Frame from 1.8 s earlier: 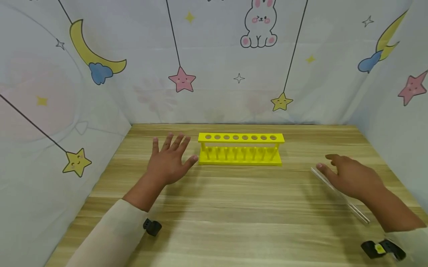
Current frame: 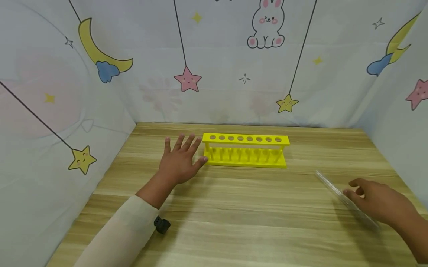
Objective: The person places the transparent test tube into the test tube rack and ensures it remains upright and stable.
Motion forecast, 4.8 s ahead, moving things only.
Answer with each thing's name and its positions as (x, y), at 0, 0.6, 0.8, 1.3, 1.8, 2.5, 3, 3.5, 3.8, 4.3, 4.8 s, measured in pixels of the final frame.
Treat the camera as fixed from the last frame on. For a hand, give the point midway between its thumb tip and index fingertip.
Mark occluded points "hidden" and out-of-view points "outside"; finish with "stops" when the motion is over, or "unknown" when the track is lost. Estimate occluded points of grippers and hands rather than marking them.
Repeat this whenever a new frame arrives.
transparent test tube: (346, 198) (346, 198) (346, 198) (346, 198) (346, 198) (346, 198) (346, 198) (349, 195) (350, 190) (350, 181) (352, 173)
right hand: (340, 185) (341, 193) (342, 196) (343, 200) (343, 202) (342, 204) (342, 203) (344, 198) (344, 194) (343, 185) (342, 181)

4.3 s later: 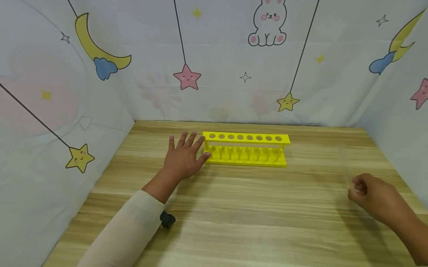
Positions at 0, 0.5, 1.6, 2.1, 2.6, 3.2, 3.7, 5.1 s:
transparent test tube: (352, 181) (354, 173) (355, 160) (354, 158) (353, 154) (351, 149) (347, 145) (337, 138)
right hand: (344, 185) (343, 181) (340, 170) (339, 167) (336, 163) (335, 158) (331, 154) (323, 148)

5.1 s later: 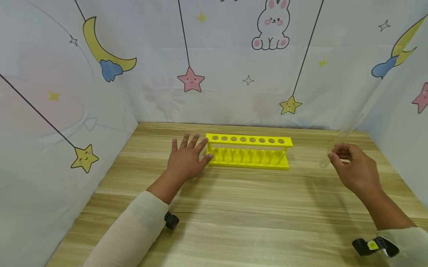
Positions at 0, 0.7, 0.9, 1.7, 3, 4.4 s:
transparent test tube: (340, 141) (336, 138) (335, 137) (333, 134) (330, 129) (327, 125)
right hand: (326, 151) (322, 147) (321, 147) (321, 146) (318, 141) (314, 136)

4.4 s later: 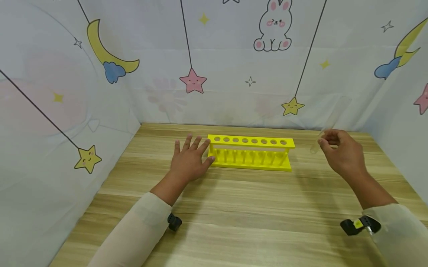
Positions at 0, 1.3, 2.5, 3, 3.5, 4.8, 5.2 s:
transparent test tube: (329, 126) (325, 122) (317, 120) (314, 119) (312, 118) (305, 117) (304, 117)
right hand: (316, 137) (312, 132) (307, 128) (304, 128) (302, 127) (296, 126) (294, 126)

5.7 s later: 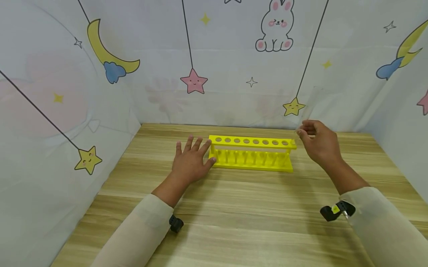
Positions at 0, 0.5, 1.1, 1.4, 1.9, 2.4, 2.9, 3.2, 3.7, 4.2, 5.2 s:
transparent test tube: (305, 117) (303, 117) (299, 116) (298, 116) (294, 115) (293, 115) (291, 116) (289, 116) (287, 116) (284, 116) (279, 115)
right hand: (295, 127) (293, 126) (290, 126) (288, 126) (285, 126) (284, 126) (281, 127) unknown

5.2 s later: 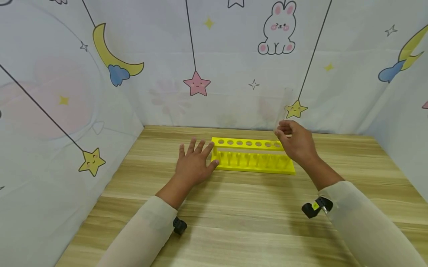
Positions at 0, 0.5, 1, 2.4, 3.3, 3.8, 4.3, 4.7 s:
transparent test tube: (282, 117) (279, 117) (277, 117) (271, 118) (266, 120) (265, 122) (264, 126) (263, 129)
right hand: (273, 128) (270, 128) (269, 128) (262, 129) (259, 130) (257, 132) (256, 133) (256, 136)

